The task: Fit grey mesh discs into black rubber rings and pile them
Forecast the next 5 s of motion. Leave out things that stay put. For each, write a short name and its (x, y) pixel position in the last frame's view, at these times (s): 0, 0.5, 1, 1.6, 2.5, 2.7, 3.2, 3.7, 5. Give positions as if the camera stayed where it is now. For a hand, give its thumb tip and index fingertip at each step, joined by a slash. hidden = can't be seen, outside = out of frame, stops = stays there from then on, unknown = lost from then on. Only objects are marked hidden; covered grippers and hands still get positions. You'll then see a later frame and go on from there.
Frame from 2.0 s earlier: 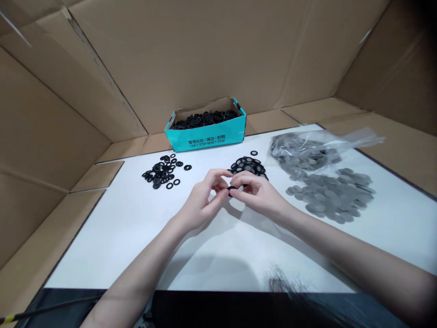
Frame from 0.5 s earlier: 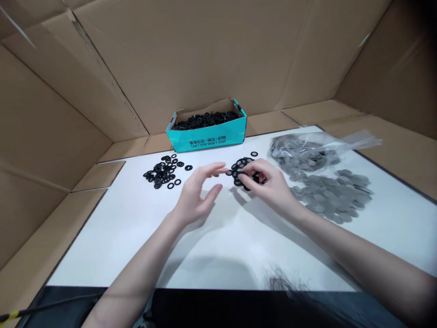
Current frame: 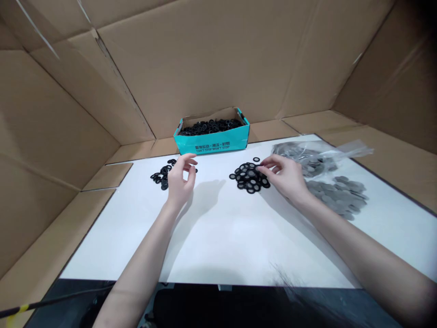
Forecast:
black rubber ring: hidden hidden (175, 177) (179, 176) (181, 172) (188, 171) (227, 187) (232, 193) (230, 193)
grey mesh disc: hidden hidden hidden hidden (312, 179) (311, 171) (232, 183) (232, 191) (230, 192)
left hand: (193, 168)/(195, 158) (178, 176)/(182, 173) (177, 181)/(180, 175) (182, 178)/(185, 176) (184, 171)/(181, 170) (191, 170)/(186, 169) (228, 191)/(226, 184) (235, 193)/(231, 182) (231, 192)/(227, 188)
right hand: (259, 167)/(260, 168) (256, 170)/(253, 171) (304, 177)/(302, 179) (311, 185)/(308, 182) (312, 180)/(315, 182) (308, 172)/(314, 174) (233, 181)/(235, 185) (234, 186)/(232, 189) (235, 194)/(241, 199)

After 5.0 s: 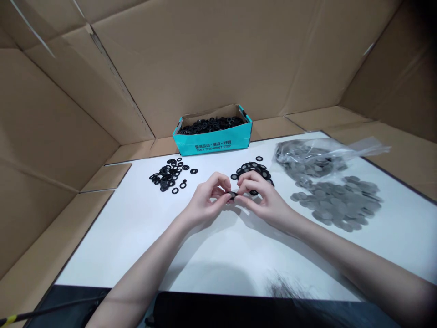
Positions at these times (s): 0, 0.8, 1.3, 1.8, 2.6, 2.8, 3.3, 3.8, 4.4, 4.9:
left hand: (233, 195)/(228, 190) (230, 198)/(230, 195) (230, 199)/(232, 196) (231, 198)/(231, 194) (228, 198)/(233, 196) (227, 197)/(232, 194) (231, 196)/(235, 195) (230, 198)/(234, 194) (231, 201)/(235, 198) (233, 201)/(236, 197)
right hand: (237, 196)/(244, 201) (238, 196)/(244, 202) (236, 197)/(241, 201) (239, 194)/(240, 199) (238, 196)/(240, 199) (239, 193)/(237, 196) (239, 195)/(244, 199) (237, 195)/(236, 197) (237, 198)/(242, 203) (238, 198)/(242, 203)

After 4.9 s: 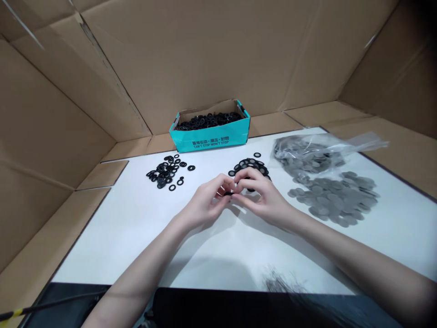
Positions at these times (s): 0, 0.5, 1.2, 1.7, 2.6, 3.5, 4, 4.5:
black rubber ring: (229, 193) (229, 192) (232, 189) (233, 192) (235, 194) (257, 163) (259, 166) hidden
grey mesh disc: (229, 193) (229, 192) (232, 189) (233, 192) (235, 194) (257, 163) (259, 166) hidden
left hand: (229, 198)/(233, 193) (226, 197)/(233, 192) (233, 199)/(237, 186) (238, 201)/(233, 181) (241, 202)/(241, 182) (214, 178)/(221, 162) (179, 166)/(185, 159) (182, 183)/(178, 175)
right hand: (234, 194)/(239, 199) (233, 192)/(234, 194) (236, 189)/(238, 192) (235, 189)/(240, 199) (233, 195)/(235, 201) (254, 165)/(255, 165) (261, 165)/(260, 166) (293, 158)/(291, 170)

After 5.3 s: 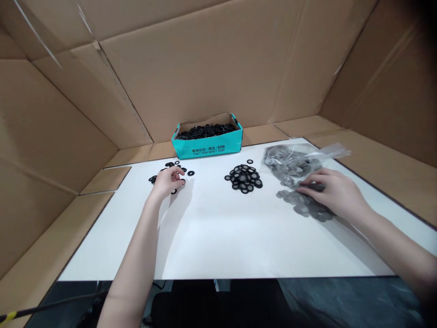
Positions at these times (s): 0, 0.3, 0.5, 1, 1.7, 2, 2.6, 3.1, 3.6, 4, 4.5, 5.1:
black rubber ring: (182, 182) (186, 182) (189, 181) (218, 188) (227, 194) stops
grey mesh disc: (298, 189) (299, 184) (299, 175) (226, 185) (228, 192) (228, 195) stops
left hand: (185, 182)/(183, 177) (188, 182)/(187, 179) (191, 181)/(191, 179) (220, 190)/(217, 187) (230, 189)/(228, 187) (229, 192)/(229, 187) (225, 193)/(226, 189) (221, 196)/(224, 194) (220, 197)/(226, 196) (221, 195)/(227, 192) (225, 197)/(229, 194) (223, 198)/(229, 195)
right hand: (297, 188)/(302, 189) (301, 182)/(306, 187) (301, 175)/(306, 180) (225, 183)/(227, 188) (228, 190)/(232, 198) (229, 193)/(231, 199) (231, 194)/(232, 198) (232, 195)/(234, 199) (231, 196)/(233, 200) (229, 196)/(231, 199) (229, 196)/(235, 200) (229, 196)/(230, 199)

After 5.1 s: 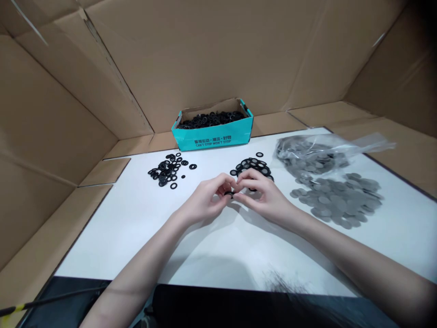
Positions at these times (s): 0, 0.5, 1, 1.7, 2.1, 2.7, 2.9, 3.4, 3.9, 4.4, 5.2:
left hand: (228, 197)/(235, 193) (228, 199)/(234, 196) (230, 197)/(230, 191) (229, 199)/(231, 196) (228, 198)/(231, 192) (230, 197)/(231, 192) (228, 200)/(232, 194) (229, 199)/(232, 198) (226, 197)/(232, 196) (234, 199)/(239, 187) (242, 202)/(241, 185)

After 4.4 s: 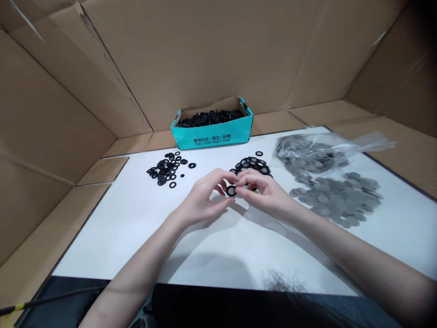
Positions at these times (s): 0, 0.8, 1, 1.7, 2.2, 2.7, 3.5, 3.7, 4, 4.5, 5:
black rubber ring: (231, 190) (233, 191) (233, 192) (234, 192) (241, 179) (259, 162) hidden hidden hidden hidden hidden
grey mesh disc: (231, 190) (233, 191) (233, 192) (234, 192) (241, 179) (259, 162) hidden hidden hidden hidden hidden
black rubber ring: hidden hidden hidden hidden hidden hidden (170, 167) (169, 167) (167, 165) (172, 162) (224, 180)
grey mesh disc: hidden hidden hidden hidden hidden hidden hidden hidden (304, 173) (316, 167) (241, 178)
left hand: (234, 198)/(238, 186) (241, 201)/(240, 184) (241, 199)/(240, 184) (239, 196)/(241, 185) (230, 187)/(231, 169) (168, 166)/(172, 160) (171, 169)/(171, 167) (171, 168)/(171, 167) (170, 164)/(170, 164) (175, 160)/(174, 160) (225, 180)/(221, 174)
right hand: (234, 190)/(237, 193) (232, 195)/(234, 197) (233, 192)/(233, 196) (232, 192)/(232, 196) (242, 179)/(244, 180) (260, 164)/(259, 164) (311, 175)/(309, 175) (303, 174)/(304, 172) (302, 173)/(305, 173) (315, 170)/(319, 172) (241, 180)/(243, 179)

